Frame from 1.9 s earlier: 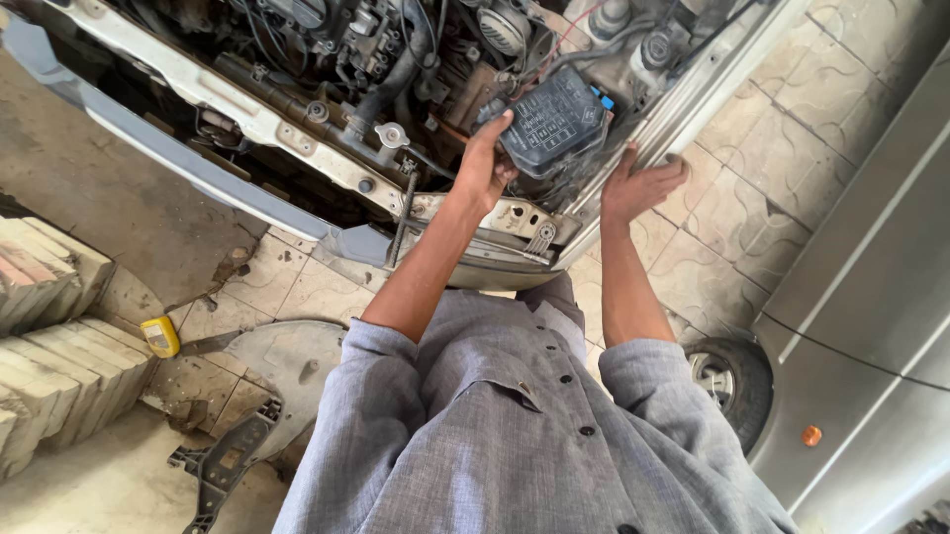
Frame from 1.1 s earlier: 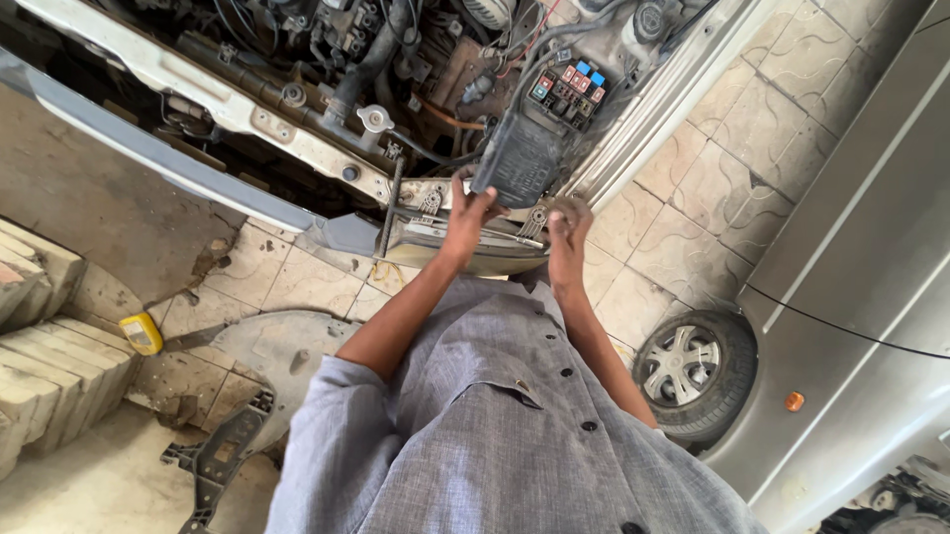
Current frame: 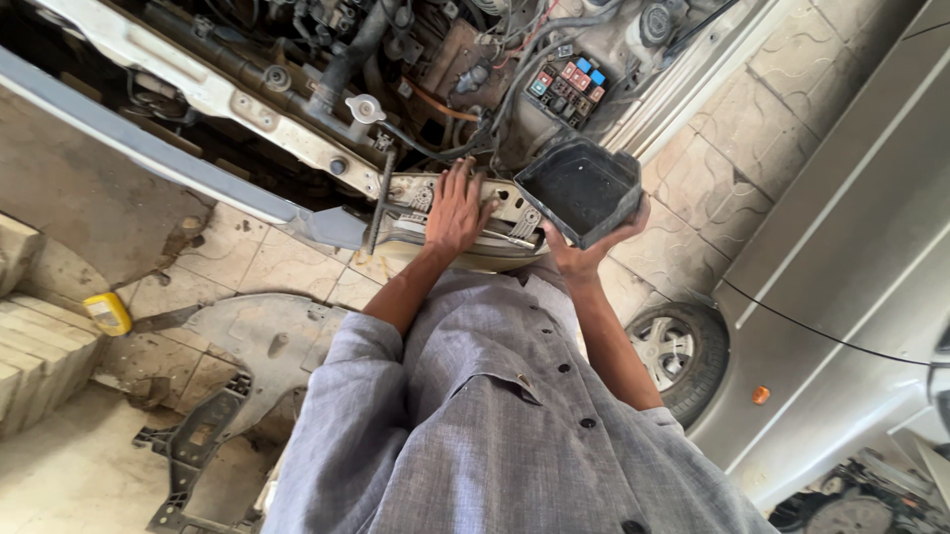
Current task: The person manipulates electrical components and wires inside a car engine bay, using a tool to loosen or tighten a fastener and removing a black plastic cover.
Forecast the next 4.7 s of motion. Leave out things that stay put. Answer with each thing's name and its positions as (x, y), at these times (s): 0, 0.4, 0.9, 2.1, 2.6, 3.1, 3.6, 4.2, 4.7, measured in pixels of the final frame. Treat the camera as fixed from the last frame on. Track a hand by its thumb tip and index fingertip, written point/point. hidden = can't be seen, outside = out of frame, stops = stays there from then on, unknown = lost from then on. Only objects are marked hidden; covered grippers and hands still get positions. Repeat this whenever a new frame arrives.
black plastic fuse box cover: (580, 190) (582, 186) (566, 167) (502, 128) (539, 152) (549, 181) (552, 179) (515, 173) (516, 155)
left hand: (495, 201)/(478, 169) (499, 210)/(476, 178) (530, 217)/(522, 186) (535, 154)/(488, 146) (564, 181)/(527, 168) (557, 228)/(504, 165) (567, 216)/(509, 157) (547, 204)/(471, 147) (504, 178)/(501, 146)
right hand: (547, 222)/(647, 198) (544, 208)/(638, 209) (565, 173)/(623, 162) (593, 183)/(608, 170) (556, 203)/(580, 169) (565, 208)/(579, 181) (563, 217)/(584, 183) (582, 209)/(618, 176) (643, 164)/(710, 158)

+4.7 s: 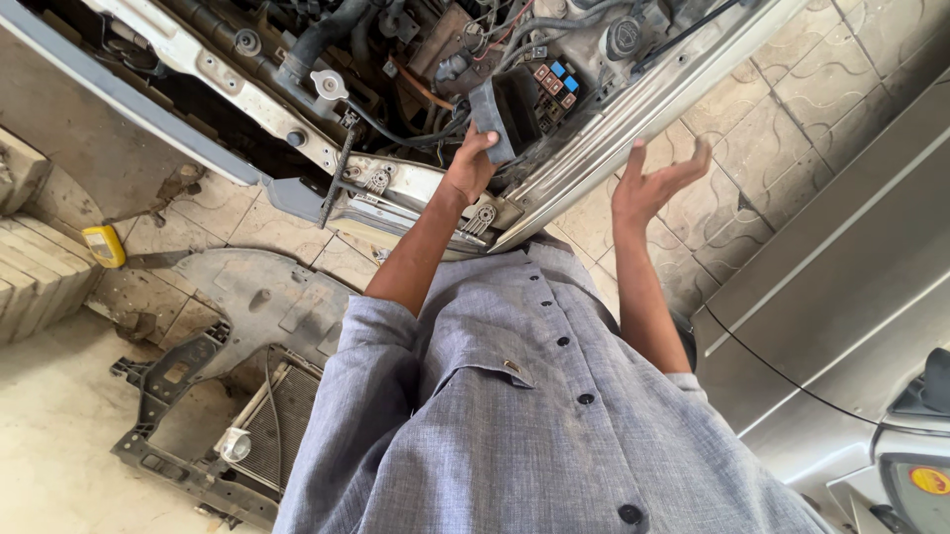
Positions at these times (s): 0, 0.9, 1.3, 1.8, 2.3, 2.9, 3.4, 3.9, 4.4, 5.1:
black plastic fuse box cover: (508, 114) (563, 61) (565, 58) (566, 66) (569, 64) (570, 67) (567, 72) (563, 76) (560, 88) (559, 84)
left hand: (492, 138)/(493, 103) (583, 106)/(545, 24) (583, 106)/(557, 20) (577, 116)/(556, 28) (585, 104)/(568, 30) (582, 110)/(563, 33) (556, 128)/(582, 43) (550, 134)/(578, 51) (555, 86)/(574, 58) (533, 104)/(576, 51)
right hand: (637, 137)/(707, 139) (660, 82)/(713, 86) (661, 85)/(705, 85) (659, 90)/(701, 86) (662, 89)/(705, 84) (662, 92)/(704, 86) (659, 91)/(700, 87) (655, 95)/(697, 90) stops

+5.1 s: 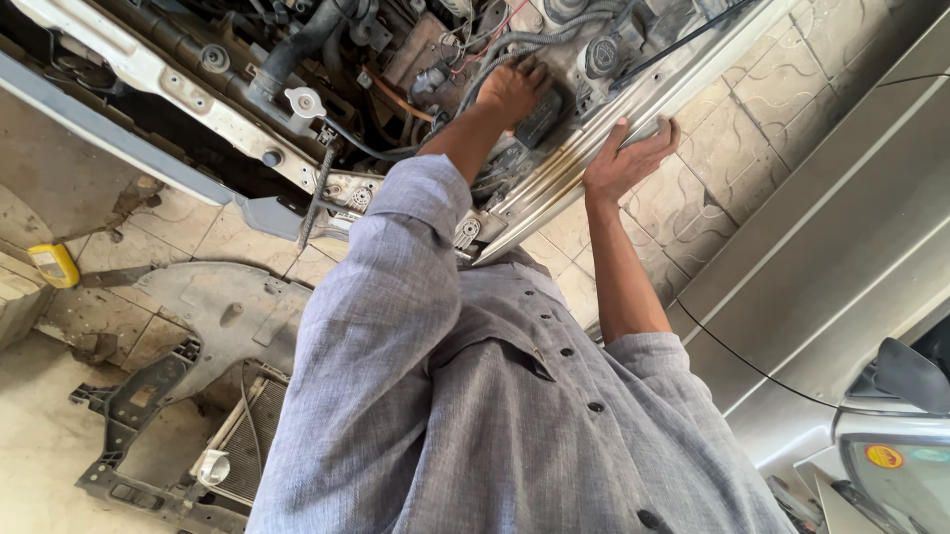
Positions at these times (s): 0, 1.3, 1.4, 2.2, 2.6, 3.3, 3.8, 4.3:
black plastic fuse box cover: (534, 108) (530, 110) (529, 111) (515, 100) (507, 123) stops
left hand: (510, 128)/(548, 77) (529, 99)/(550, 83) (532, 96)/(554, 80) (526, 99)/(551, 73) (483, 192)/(469, 165) (461, 237)/(439, 197) (463, 227)/(439, 186) (470, 229)/(447, 187)
right hand: (624, 121)/(662, 115) (621, 118)/(661, 111) (619, 122)/(660, 114) (616, 114)/(653, 106) (613, 110)/(649, 107) (571, 96)/(599, 59) (559, 74)/(569, 53) (561, 88)/(584, 52)

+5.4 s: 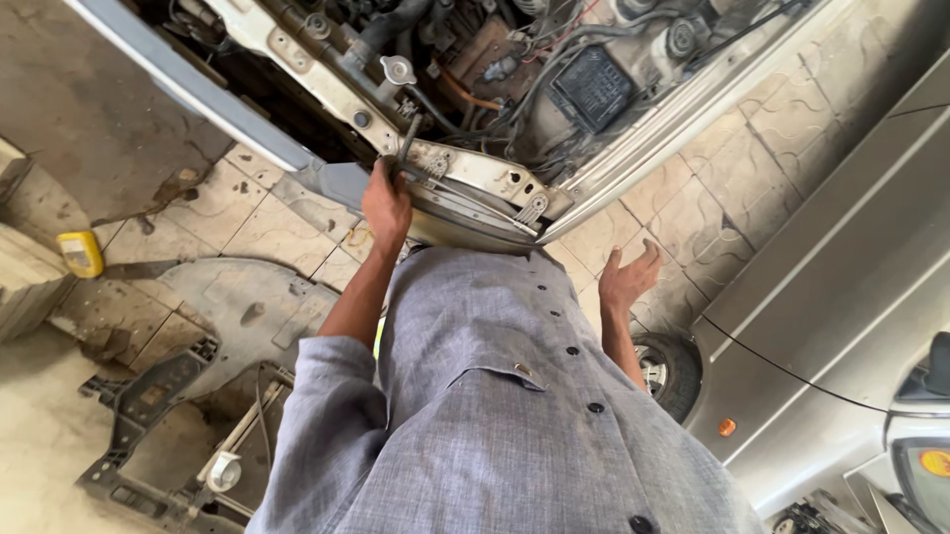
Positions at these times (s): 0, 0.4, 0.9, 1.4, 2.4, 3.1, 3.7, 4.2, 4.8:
metal T-handle socket wrench: (402, 163) (443, 193) (592, 230) (587, 223) (558, 161) (593, 202) (555, 105) outside outside
left hand: (402, 173)/(388, 156) (456, 191)/(463, 174) (553, 242)/(564, 222) (567, 230)/(565, 220) (522, 179)/(486, 123) (614, 213)/(611, 197) (587, 127)/(553, 92) outside outside
right hand: (616, 248)/(650, 240) (592, 224)/(605, 213) (580, 237)/(577, 211) (569, 235)/(576, 228) (610, 202)/(601, 184) (645, 176)/(622, 159) (638, 221)/(637, 191) (685, 248)/(673, 223) (766, 195)/(759, 174)

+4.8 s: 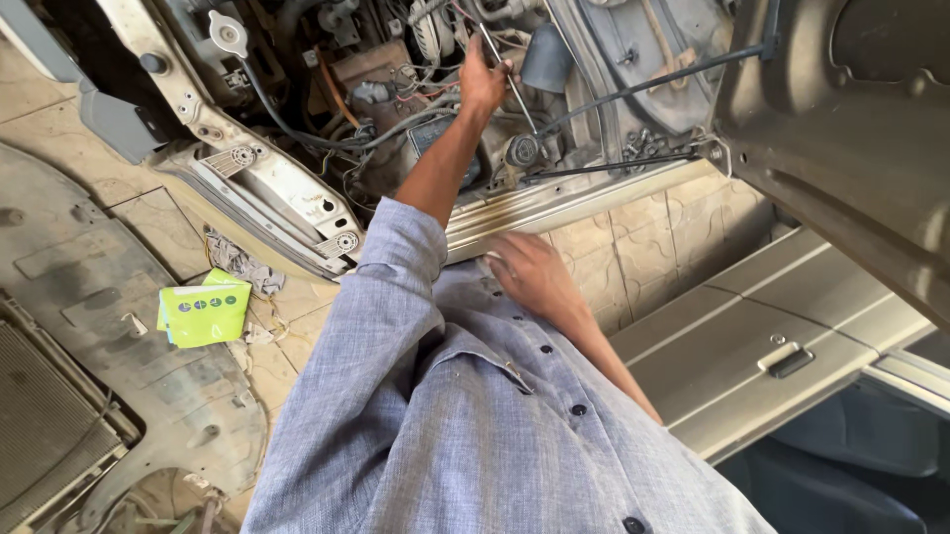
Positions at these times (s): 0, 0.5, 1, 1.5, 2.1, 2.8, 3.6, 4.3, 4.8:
metal T-handle socket wrench: (497, 59) (503, 69) (511, 71) (515, 73) (517, 71) (493, 11) outside outside (476, 6)
left hand: (507, 62)/(487, 37) (517, 77)/(502, 61) (520, 75)/(501, 52) (525, 77)/(506, 58) (529, 81)/(524, 81) (512, 88)/(496, 60) outside/(477, 1) outside/(474, 1) (464, 9)/(470, 0)
right hand: (490, 263)/(491, 244) (500, 242)/(496, 221) (498, 236)/(494, 214) (496, 232)/(493, 210) (513, 124)/(516, 103) (476, 15)/(495, 2) (479, 19)/(498, 0) outside/(486, 8) outside/(495, 16)

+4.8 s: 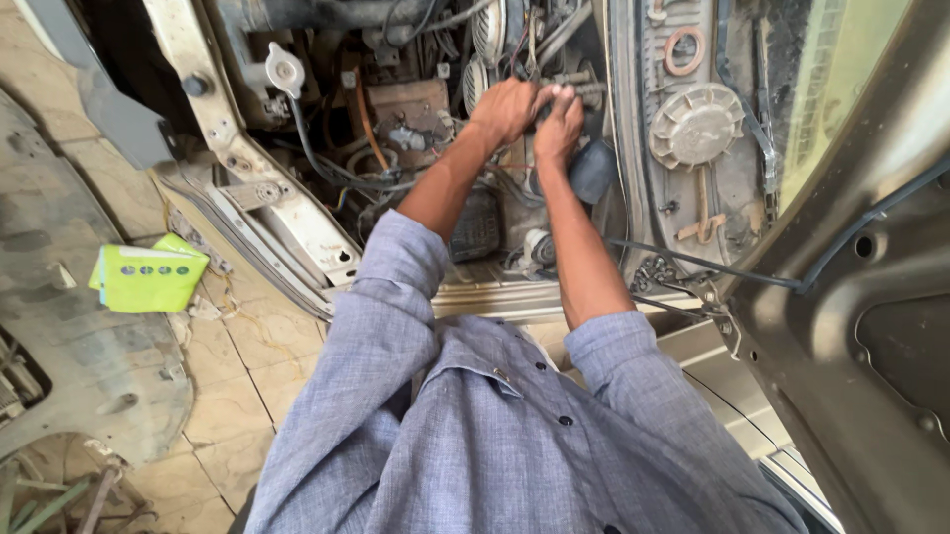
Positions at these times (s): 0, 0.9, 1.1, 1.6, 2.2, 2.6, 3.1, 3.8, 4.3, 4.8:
metal T-handle socket wrench: (549, 92) (541, 100) (532, 115) (544, 93) (565, 101) (555, 107) (543, 110) (555, 96) (551, 95) (540, 88)
left hand: (543, 100)/(548, 89) (529, 46)/(561, 75) (522, 44)/(571, 91) (565, 82)/(546, 84) (527, 114)/(528, 107) (571, 105)/(543, 116) (516, 119)/(522, 90) (530, 114)/(513, 72) (533, 93)/(523, 92) (537, 92)/(536, 77)
right hand: (569, 88)/(558, 98) (526, 127)/(569, 99) (536, 120)/(566, 97) (532, 126)/(519, 136) (545, 116)/(611, 94) (553, 110)/(553, 107) (530, 111)/(582, 89) (560, 92)/(592, 84) (540, 105)/(545, 101) (534, 101)/(548, 84)

